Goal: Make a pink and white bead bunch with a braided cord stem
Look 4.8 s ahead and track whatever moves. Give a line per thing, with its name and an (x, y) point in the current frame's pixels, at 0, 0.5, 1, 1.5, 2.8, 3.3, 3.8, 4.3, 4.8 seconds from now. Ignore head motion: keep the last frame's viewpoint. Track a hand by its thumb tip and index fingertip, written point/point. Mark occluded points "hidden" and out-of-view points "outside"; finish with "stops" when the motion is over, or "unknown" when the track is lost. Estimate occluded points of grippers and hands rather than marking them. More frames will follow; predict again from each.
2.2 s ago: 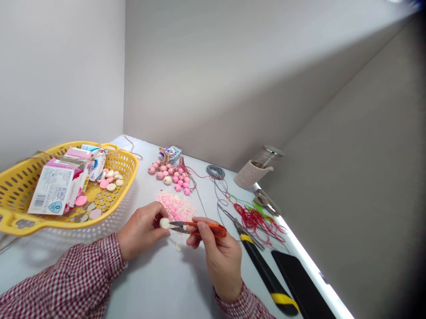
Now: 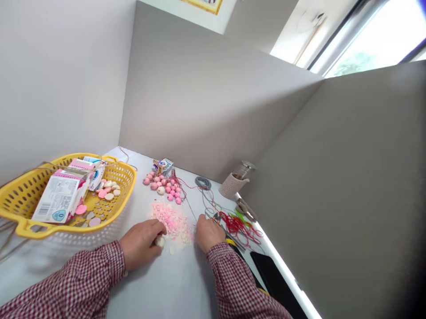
white round bead: (160, 240) (158, 241) (159, 245) hidden (160, 238) (160, 238) (160, 237) (169, 230) (171, 229)
long thin metal rod: (190, 207) (187, 212) (212, 233) (213, 218) (233, 211) (227, 221) (215, 228) (198, 212) (198, 209)
left hand: (155, 247)/(164, 240) (163, 253)/(165, 237) (164, 228)/(161, 235) (175, 227)/(168, 231) (158, 241)/(163, 238) (157, 241)/(163, 238) (161, 240)/(163, 238) (170, 235)/(174, 229) (174, 235)/(176, 226)
right hand: (204, 230)/(201, 223) (195, 226)/(198, 221) (193, 211)/(193, 218) (186, 229)/(180, 232) (188, 230)/(181, 237) (178, 235)/(170, 243) (169, 237)/(163, 244) (181, 222)/(174, 231) (184, 222)/(181, 232)

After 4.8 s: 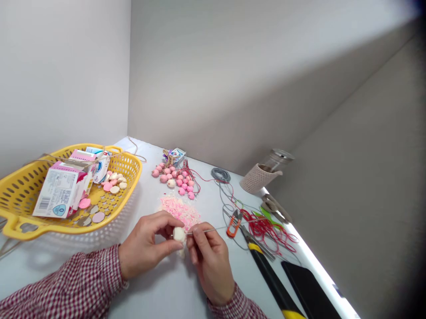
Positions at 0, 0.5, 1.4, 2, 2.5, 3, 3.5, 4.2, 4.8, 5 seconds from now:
white round bead: (178, 234) (174, 237) (165, 228) (168, 234) (170, 245) stops
long thin metal rod: (213, 229) (259, 242) (256, 238) (208, 223) (279, 255) (267, 259) (263, 238) (238, 260) (227, 244) (265, 256)
left hand: (182, 242)/(185, 229) (177, 246)/(184, 234) (163, 234)/(171, 226) (163, 241)/(175, 233) (169, 252)/(176, 247) (171, 253)/(176, 249) (170, 252)/(175, 249) (172, 250)/(172, 246) (169, 250)/(174, 251) (168, 251)/(172, 248)
right hand: (196, 226)/(192, 237) (190, 237)/(185, 249) (188, 239)/(187, 257) (192, 236)/(189, 254) (193, 242)/(182, 253) (185, 244)/(176, 254) (189, 238)/(180, 253) (178, 245)/(172, 254) (184, 242)/(176, 251) (191, 243)/(183, 254)

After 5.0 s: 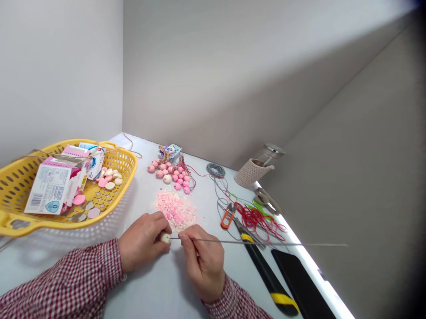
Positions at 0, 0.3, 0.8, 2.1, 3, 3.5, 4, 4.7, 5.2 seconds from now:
long thin metal rod: (256, 243) (248, 266) (218, 235) (248, 238) (259, 248) (221, 271) (246, 232) (241, 225) (229, 224)
right hand: (186, 234)/(179, 245) (178, 237)/(173, 245) (175, 235)/(169, 244) (183, 233)/(176, 242) (184, 235)/(177, 244) (173, 236)/(170, 247) (183, 233)/(177, 243) (182, 231)/(175, 241) (179, 232)/(171, 240)

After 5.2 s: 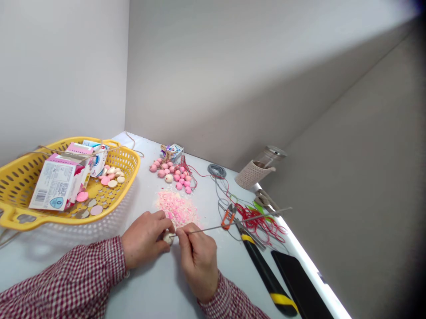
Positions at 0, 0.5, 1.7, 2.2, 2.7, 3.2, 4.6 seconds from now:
white round bead: (168, 237) (168, 237) (173, 228) (171, 228) (171, 229) (169, 217) (172, 226)
long thin metal rod: (232, 223) (260, 253) (281, 264) (274, 271) (270, 265) (237, 210) (288, 263)
left hand: (166, 241)/(170, 239) (167, 244)/(170, 239) (172, 233)/(179, 227) (170, 231)/(178, 228) (170, 232)/(179, 229) (171, 207)/(172, 217) (174, 232)/(177, 222)
right hand: (181, 231)/(173, 239) (185, 235)/(178, 243) (199, 231)/(190, 235) (191, 233)/(182, 237) (187, 231)/(178, 235) (197, 217)/(190, 226) (198, 230)/(189, 235)

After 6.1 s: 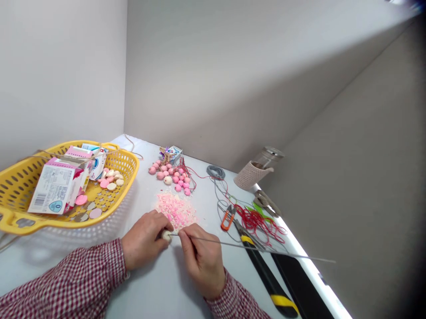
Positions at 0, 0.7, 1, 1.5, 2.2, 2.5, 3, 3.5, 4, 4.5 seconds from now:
white round bead: (166, 235) (167, 218) (167, 217) (171, 229) (174, 249) (175, 246) (175, 248) (176, 246) (178, 244) (170, 232)
long thin metal rod: (252, 248) (236, 207) (214, 206) (212, 238) stops
coil of grey cord: (215, 172) (215, 172) (215, 172) (215, 172) (215, 172) (215, 172) (215, 172) (225, 161) (235, 148) (365, 59)
left hand: (164, 238)/(172, 237) (170, 209)/(169, 220) (170, 209)/(168, 218) (177, 233)/(176, 226) (184, 241)/(176, 251) (184, 241)/(179, 246) (182, 248)/(179, 247) (185, 243)/(180, 245) (183, 239)/(179, 243) (179, 231)/(177, 229)
right hand: (183, 234)/(176, 240) (195, 217)/(192, 225) (191, 220)/(192, 235) (216, 244)/(224, 260) (266, 228)/(264, 225) (281, 222)/(278, 225) (262, 214)/(261, 212) unknown

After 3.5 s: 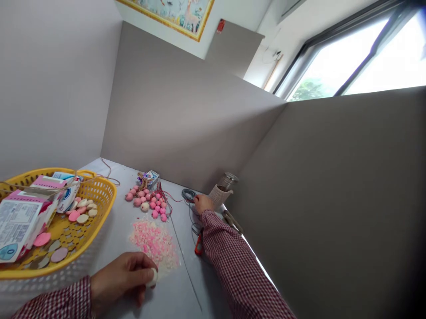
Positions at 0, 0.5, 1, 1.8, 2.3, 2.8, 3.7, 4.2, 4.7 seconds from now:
white round bead: (151, 277) (152, 274) (146, 262) (146, 264) (146, 262) (146, 263) (168, 249) (180, 241) (169, 234)
coil of grey cord: (196, 185) (202, 174) (262, 131) (228, 171) (197, 210) stops
thin green cord strand: hidden hidden (243, 189) (222, 207) (217, 211) (255, 205) (186, 199) (194, 233) (168, 255)
left hand: (159, 271)/(154, 276) (158, 268)/(154, 273) (154, 260)/(152, 258) (151, 262)/(152, 258) (153, 260)/(153, 258) (152, 261)/(152, 258) (169, 231)/(166, 226) (198, 226)/(198, 239) (181, 217)/(186, 226)

